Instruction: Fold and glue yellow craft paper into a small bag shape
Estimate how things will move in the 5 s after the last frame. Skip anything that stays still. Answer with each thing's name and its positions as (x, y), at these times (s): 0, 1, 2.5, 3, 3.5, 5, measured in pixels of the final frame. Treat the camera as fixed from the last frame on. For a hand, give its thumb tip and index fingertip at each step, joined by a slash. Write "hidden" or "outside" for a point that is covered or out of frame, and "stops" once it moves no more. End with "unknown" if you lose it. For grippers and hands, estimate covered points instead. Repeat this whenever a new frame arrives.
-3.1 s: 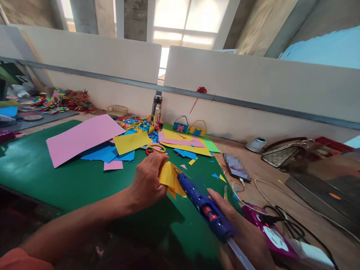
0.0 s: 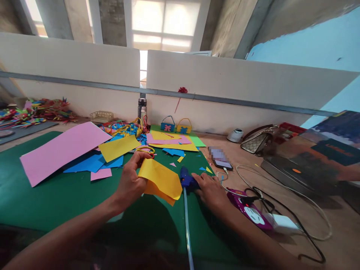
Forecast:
folded yellow craft paper: (161, 181) (156, 177) (158, 178) (158, 177) (159, 177) (171, 163)
left hand: (153, 169)/(150, 159) (153, 174)/(155, 162) (161, 178)/(158, 165) (160, 178)/(157, 164) (159, 182)/(160, 163) (172, 173)/(176, 171)
right hand: (202, 186)/(192, 176) (168, 190)/(163, 175) (167, 195)/(159, 183) (166, 196)/(159, 184) (171, 194)/(161, 182) (168, 185)/(167, 173)

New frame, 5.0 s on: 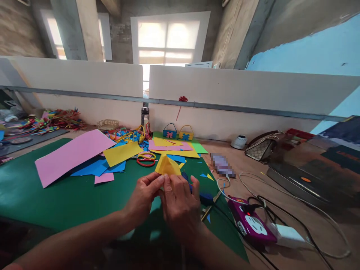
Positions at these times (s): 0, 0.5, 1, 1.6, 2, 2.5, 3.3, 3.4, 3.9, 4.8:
folded yellow craft paper: (167, 167) (169, 193) (168, 196) (166, 195) (165, 195) (163, 200) (165, 201) (164, 201) (164, 198) (163, 201)
left hand: (167, 176)/(172, 174) (168, 182)/(164, 191) (164, 183)/(161, 189) (167, 185)/(171, 184) (169, 190)/(173, 187) (169, 191)/(173, 193) (171, 194)/(175, 195) (171, 193)/(174, 195) (171, 197)/(175, 194) (169, 186)/(169, 196)
right hand: (164, 188)/(164, 176) (183, 175)/(180, 170) (182, 176)/(178, 178) (182, 176)/(178, 176) (173, 183)/(172, 173) (175, 181)/(169, 174) (176, 183)/(174, 172) (176, 183)/(175, 171) (171, 186)/(173, 171) (176, 179)/(175, 170)

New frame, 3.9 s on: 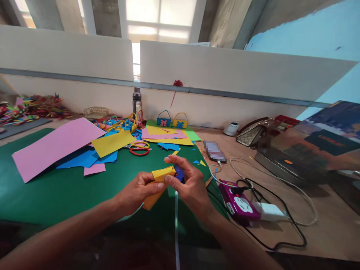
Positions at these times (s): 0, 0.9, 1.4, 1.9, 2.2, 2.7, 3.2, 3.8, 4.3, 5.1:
folded yellow craft paper: (157, 186) (156, 190) (157, 190) (158, 184) (158, 185) (156, 186) (157, 185) (152, 180) (159, 173) (146, 168)
left hand: (165, 185)/(169, 182) (163, 174)/(163, 184) (159, 167)/(163, 175) (159, 171)/(160, 186) (159, 170)/(160, 184) (159, 169)/(163, 178) (153, 164)/(161, 170) (149, 156)/(156, 161) (159, 171)/(153, 179) (141, 151)/(143, 150)
right hand: (165, 174)/(167, 159) (170, 167)/(169, 158) (171, 166)/(170, 159) (169, 168)/(172, 171) (170, 168)/(171, 172) (168, 169)/(170, 175) (174, 166)/(167, 164) (169, 163)/(168, 173) (169, 169)/(167, 163) (171, 169)/(167, 163)

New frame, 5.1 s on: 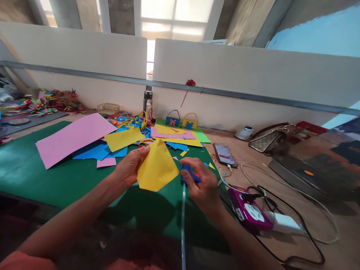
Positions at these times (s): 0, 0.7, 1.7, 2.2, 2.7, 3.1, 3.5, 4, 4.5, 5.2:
folded yellow craft paper: (156, 167) (164, 162) (168, 169) (163, 162) (165, 166) (166, 169) (166, 171) (165, 175) (164, 178) (162, 177)
left hand: (152, 149)/(154, 149) (149, 148)/(158, 151) (171, 177)/(174, 176) (166, 171)/(169, 183) (169, 182)/(173, 189) (168, 183)/(167, 196) (163, 174)/(158, 178) (160, 173)/(164, 176) (162, 176)/(161, 182) (160, 169)/(157, 173)
right hand: (182, 169)/(179, 163) (180, 170)/(177, 174) (183, 169)/(177, 176) (175, 178)/(174, 173) (178, 174)/(174, 171) (178, 176)/(175, 181) (178, 176)/(175, 180) (177, 178)/(174, 182) (176, 180)/(171, 184) (172, 184)/(173, 180)

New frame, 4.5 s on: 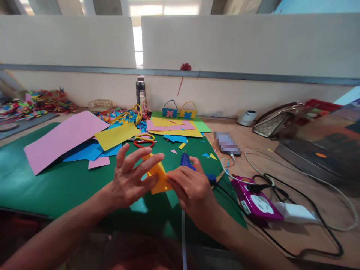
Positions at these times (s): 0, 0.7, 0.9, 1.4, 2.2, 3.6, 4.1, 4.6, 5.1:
folded yellow craft paper: (157, 175) (154, 175) (155, 176) (153, 176) (148, 169) (155, 170) (155, 168) (158, 168) (163, 165)
left hand: (155, 173)/(154, 180) (152, 166)/(149, 171) (153, 167)/(147, 174) (150, 173)/(156, 171) (158, 181)/(163, 180) (161, 169)/(161, 170) (159, 169)/(159, 168) (162, 177)/(164, 182) (164, 173)/(167, 186)
right hand: (172, 176)/(166, 181) (165, 182)/(166, 177) (168, 181)/(167, 180) (168, 184)/(166, 182) (169, 179)/(163, 181) (172, 173)/(167, 172) (173, 174)/(167, 173) (177, 171)/(170, 169) (179, 168)/(175, 169)

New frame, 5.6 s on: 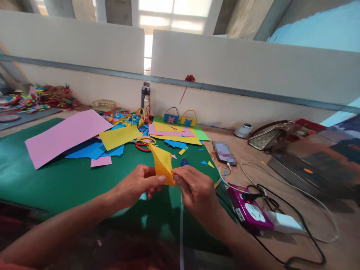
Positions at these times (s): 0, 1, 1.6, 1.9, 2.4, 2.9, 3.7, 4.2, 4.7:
folded yellow craft paper: (163, 165) (170, 191) (174, 197) (174, 202) (174, 203) (174, 203) (177, 208) (179, 207) (175, 189)
left hand: (166, 180)/(166, 186) (167, 207)/(163, 211) (169, 207)/(162, 215) (169, 213)/(163, 220) (168, 216)/(164, 222) (169, 209)/(163, 223) (165, 219)/(164, 224) (169, 210)/(166, 226) (167, 175)/(175, 201)
right hand: (176, 174)/(170, 175) (172, 179)/(176, 177) (176, 188)/(176, 186) (168, 195)/(175, 190) (165, 192)/(168, 190) (167, 190)/(168, 190) (163, 195)/(158, 196) (161, 197)/(162, 185) (160, 179)/(154, 156)

